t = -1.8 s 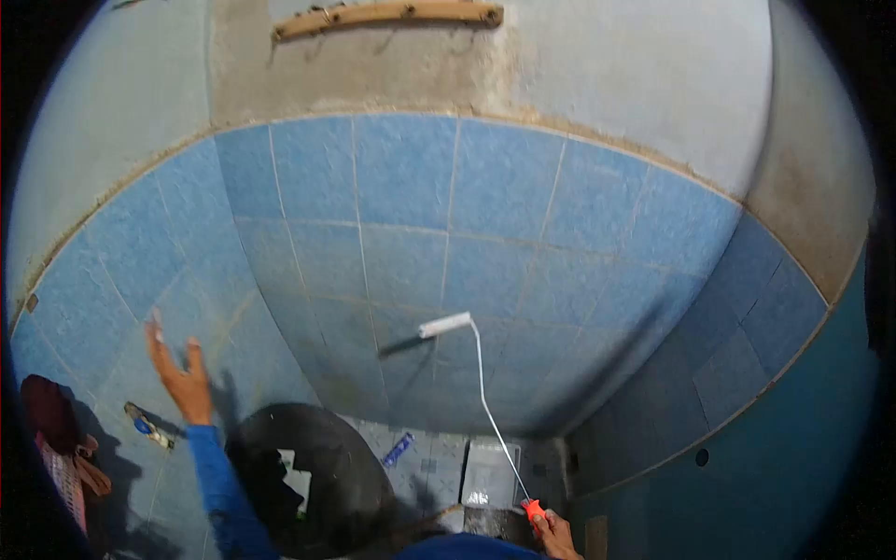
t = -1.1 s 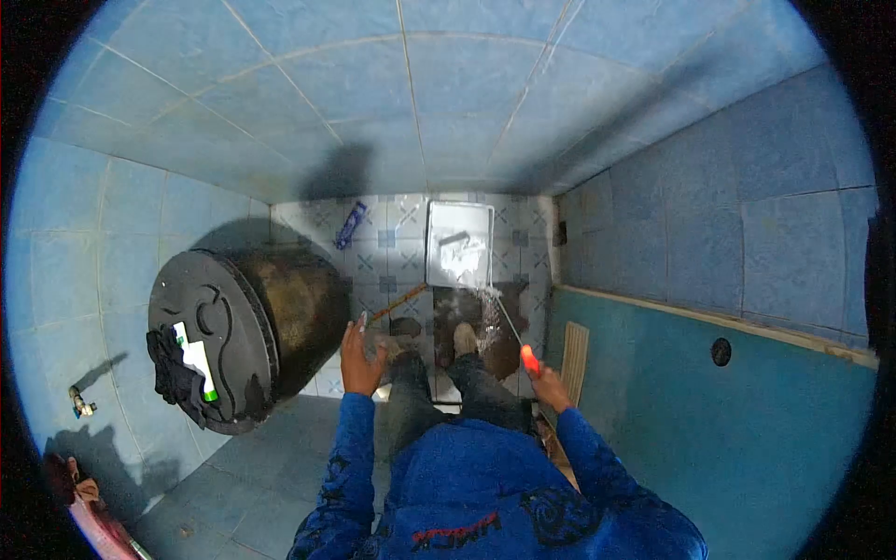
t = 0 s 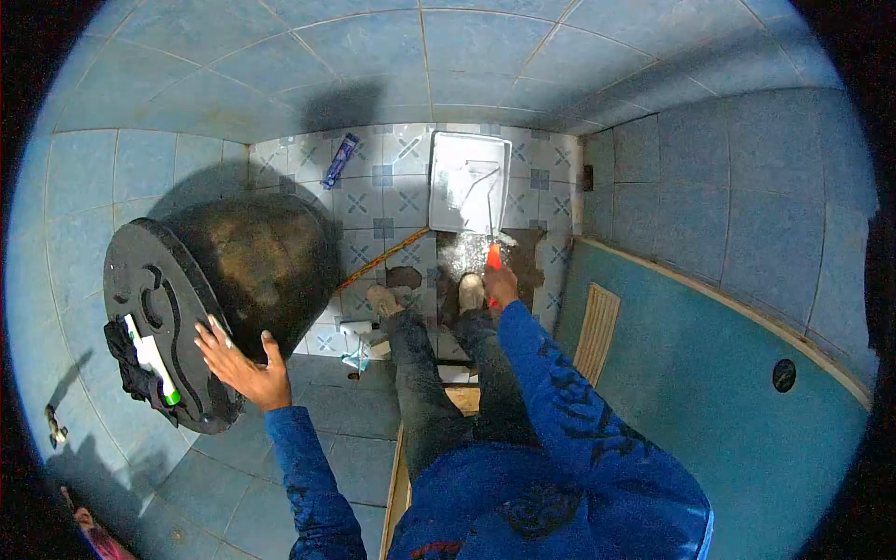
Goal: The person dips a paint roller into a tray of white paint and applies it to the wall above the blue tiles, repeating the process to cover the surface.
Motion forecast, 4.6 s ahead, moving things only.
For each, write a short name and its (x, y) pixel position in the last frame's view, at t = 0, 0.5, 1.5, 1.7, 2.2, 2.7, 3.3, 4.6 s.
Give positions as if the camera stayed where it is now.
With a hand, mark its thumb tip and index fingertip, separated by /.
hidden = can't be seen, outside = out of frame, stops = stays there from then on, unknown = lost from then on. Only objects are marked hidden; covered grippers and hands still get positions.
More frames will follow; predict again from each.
paint roller with orange handle: (491, 225) (492, 224) (490, 226) (493, 219) (491, 228) (491, 249) (509, 273) hidden
right hand: (480, 267)/(487, 272) (480, 267)/(485, 271) (481, 268)/(491, 276) (487, 258)/(492, 265) (481, 269)/(486, 273) (489, 288)/(489, 302) (559, 368)/(560, 364) unknown

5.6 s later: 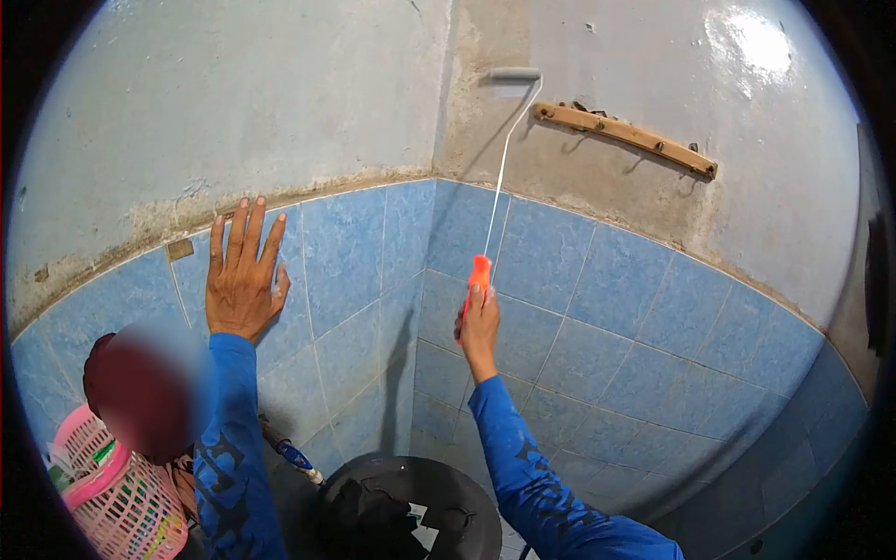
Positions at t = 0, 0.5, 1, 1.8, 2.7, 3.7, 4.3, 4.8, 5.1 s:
paint roller with orange handle: (496, 203) (489, 212) (497, 122) outside (518, 200) (529, 32) (538, 83) (506, 208) (477, 218)
right hand: (477, 284)/(469, 299) (471, 295)/(461, 305) (488, 186)/(477, 207) (508, 31)/(502, 46) (507, 285)/(495, 302) (529, 74)/(516, 94) (540, 141)/(523, 161) (493, 293)/(485, 310) (462, 298)/(456, 312)

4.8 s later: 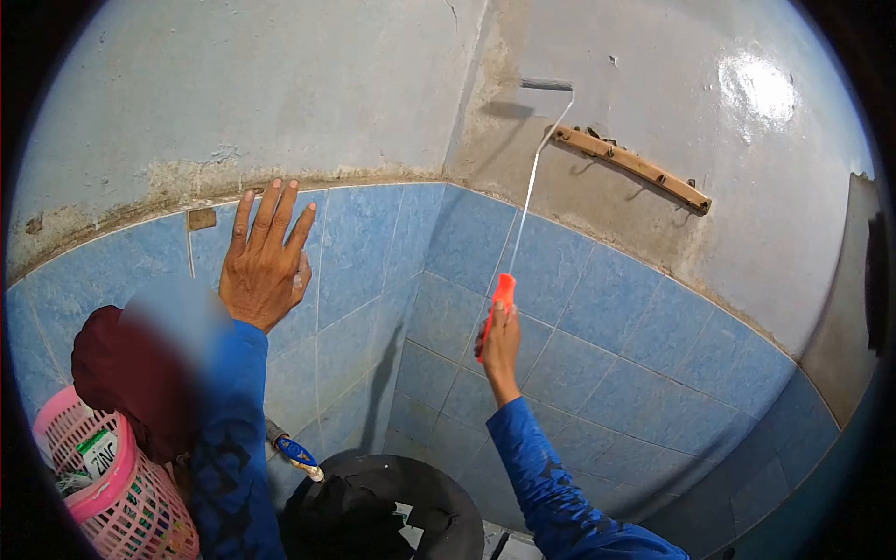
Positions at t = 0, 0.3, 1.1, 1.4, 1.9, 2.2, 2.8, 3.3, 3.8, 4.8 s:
paint roller with orange handle: (522, 221) (492, 227) (474, 228) (481, 163) (468, 216) (487, 142) (519, 27) (511, 72) (527, 17) (501, 253)
right hand: (503, 300)/(492, 315) (471, 302)/(461, 315) (450, 302)/(442, 313) (458, 229)/(448, 243) (440, 290)/(434, 298) (463, 202)/(459, 215) (510, 59)/(496, 79) (494, 121)/(490, 134) (522, 40)/(512, 58) (489, 333)/(479, 347)

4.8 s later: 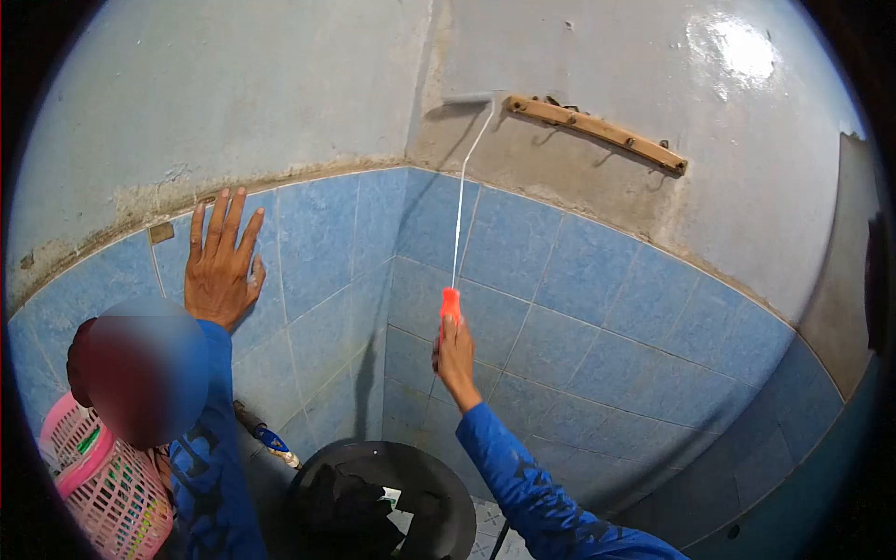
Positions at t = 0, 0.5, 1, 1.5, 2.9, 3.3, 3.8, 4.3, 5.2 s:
paint roller with orange handle: (458, 231) (501, 375) (587, 538) outside (552, 556) (556, 553) (562, 548) (572, 559) (570, 377)
left hand: (253, 258)/(261, 208) (252, 256)/(265, 205) (477, 468)/(471, 438) (487, 513)/(489, 491) (489, 506)/(483, 485) (489, 505)/(480, 485) (489, 505)/(481, 485) (482, 508)/(482, 486) (348, 251)/(360, 205)
right hand: (451, 313)/(445, 328) (551, 489)/(550, 488) outside outside outside outside outside outside (578, 512)/(570, 511)

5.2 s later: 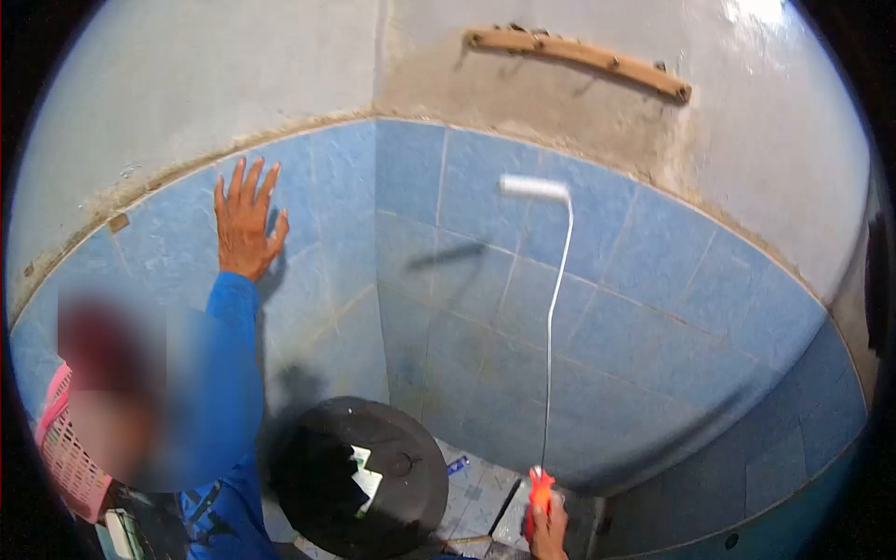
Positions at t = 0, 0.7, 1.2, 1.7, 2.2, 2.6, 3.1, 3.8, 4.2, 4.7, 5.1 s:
paint roller with orange handle: (549, 343) (355, 188) (357, 133) (360, 149) (351, 60) (359, 137) outside outside outside outside outside
left hand: (275, 211)/(275, 164) (231, 201)/(233, 152) stops
right hand: (538, 505)/(536, 500) (339, 276)/(341, 285) (344, 210)/(346, 221) (346, 228)/(346, 239) (345, 122)/(343, 141) (348, 211)/(347, 225) (361, 37)/(352, 64) (368, 40)/(373, 57) outside/(367, 8) (372, 38)/(380, 46) outside/(375, 14)

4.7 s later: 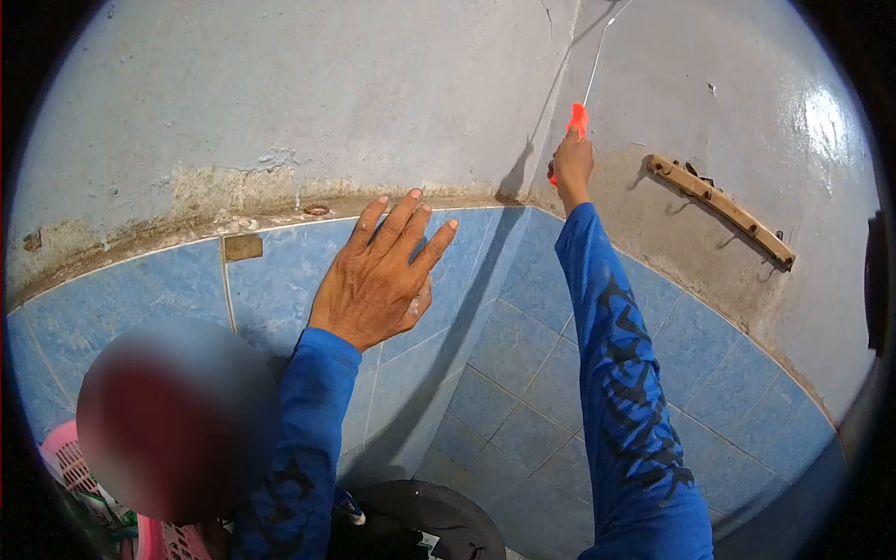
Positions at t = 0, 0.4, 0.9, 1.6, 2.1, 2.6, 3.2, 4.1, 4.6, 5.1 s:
paint roller with orange handle: (591, 80) (598, 42) (602, 40) (587, 123) (615, 5) (625, 46) (629, 14) (622, 5) (637, 38) (638, 168)
right hand: (571, 126)/(568, 135) (587, 81)/(573, 98) (588, 78)/(576, 100) (575, 185)/(561, 202) (608, 25)/(601, 33) (616, 84)/(619, 91) (624, 42)/(628, 46) (617, 31)/(630, 32) (633, 80)/(646, 80) (621, 242)/(615, 243)

